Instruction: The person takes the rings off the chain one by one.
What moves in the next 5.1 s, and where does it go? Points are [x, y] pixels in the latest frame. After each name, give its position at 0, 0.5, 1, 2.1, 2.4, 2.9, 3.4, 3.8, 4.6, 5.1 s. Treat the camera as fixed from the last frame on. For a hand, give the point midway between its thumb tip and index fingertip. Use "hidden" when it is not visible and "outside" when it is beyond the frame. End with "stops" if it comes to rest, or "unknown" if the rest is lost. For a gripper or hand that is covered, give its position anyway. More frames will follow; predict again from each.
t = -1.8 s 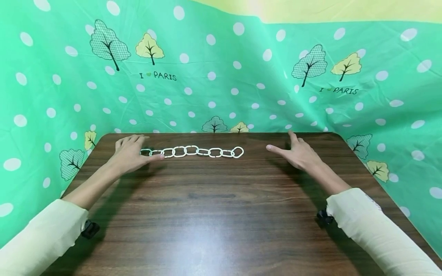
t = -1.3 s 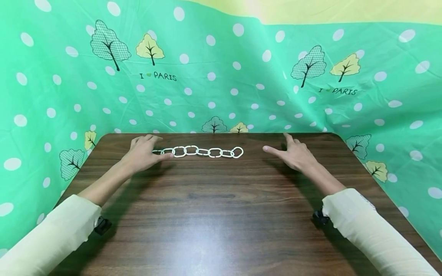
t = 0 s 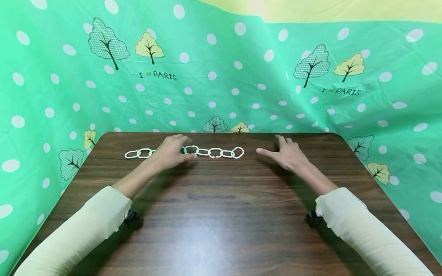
white plastic ring: [215, 153] [215, 153] [215, 153] hidden hidden hidden hidden [221, 161] stops
left hand: [200, 148] [208, 151] [217, 153] [233, 152] [237, 150] [240, 150] [238, 152] [236, 151] [238, 147] [237, 146]
right hand: [276, 141] [270, 143] [266, 146] [254, 150] [253, 150] [247, 150] [244, 151] [244, 152] [246, 149] [246, 148]

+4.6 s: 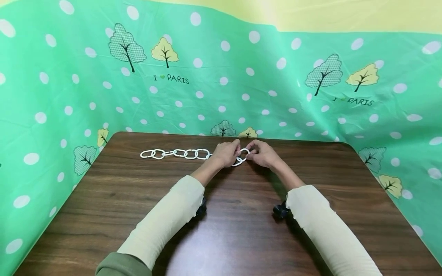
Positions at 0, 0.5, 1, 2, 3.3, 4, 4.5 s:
white plastic ring: [244, 155] [244, 152] [245, 153] [245, 154] [244, 159] [251, 161] [261, 162]
white plastic ring: [237, 162] [236, 160] [237, 160] [237, 157] [236, 155] [233, 151] [234, 151]
left hand: [246, 151] [245, 150] [245, 155] [242, 157] [240, 152] [236, 150] [237, 149]
right hand: [254, 154] [255, 153] [256, 152] [255, 152] [251, 157] [260, 158] [270, 159]

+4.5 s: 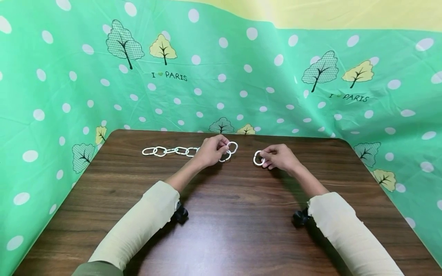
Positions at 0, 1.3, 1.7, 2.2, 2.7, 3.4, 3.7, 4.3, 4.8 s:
white plastic ring: [259, 158] [276, 157] [279, 154] stops
right hand: [267, 155] [286, 155] [288, 153] [288, 153] [288, 153] [288, 153] [287, 152] [277, 150] [263, 150]

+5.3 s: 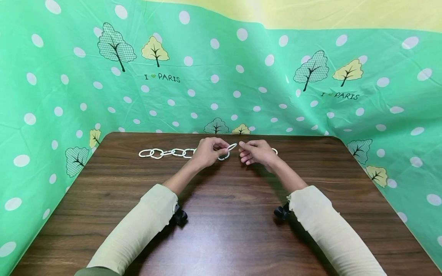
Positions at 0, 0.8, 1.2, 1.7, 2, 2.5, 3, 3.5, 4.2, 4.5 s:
white plastic ring: [232, 147] [232, 149] [231, 149] [232, 149] [234, 149] [234, 151] [231, 155] [230, 156] [232, 159] [235, 159]
right hand: [247, 148] [241, 149] [241, 150] [243, 151] [244, 150] [245, 151] [239, 153] [238, 154] [241, 156] [244, 157]

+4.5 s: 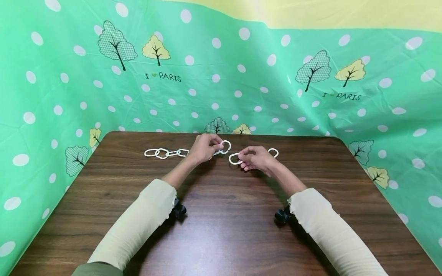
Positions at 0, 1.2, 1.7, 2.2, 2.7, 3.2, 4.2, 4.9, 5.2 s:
white plastic ring: [235, 159] [250, 160] [260, 161] [270, 163] [279, 163] [282, 159] [281, 155] stops
right hand: [245, 157] [261, 158] [271, 157] [280, 157] [288, 158] [291, 155] [289, 152] stops

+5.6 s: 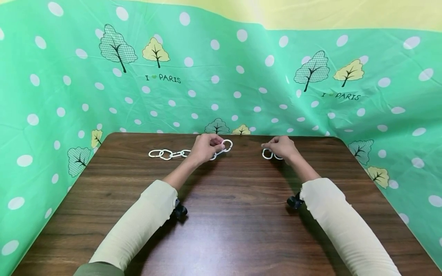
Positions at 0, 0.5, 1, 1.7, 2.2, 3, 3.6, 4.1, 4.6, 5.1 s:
white plastic ring: [227, 146] [226, 146] [228, 146] [228, 146] [230, 148] [231, 148] [232, 148] [234, 147] [233, 153] [232, 155]
left hand: [230, 145] [230, 145] [230, 146] [232, 149] [234, 153] [227, 147] [230, 147] stops
right hand: [273, 148] [262, 150] [254, 153] [239, 148] [236, 149] [239, 151] [242, 151] [245, 148] [243, 151] [241, 155]

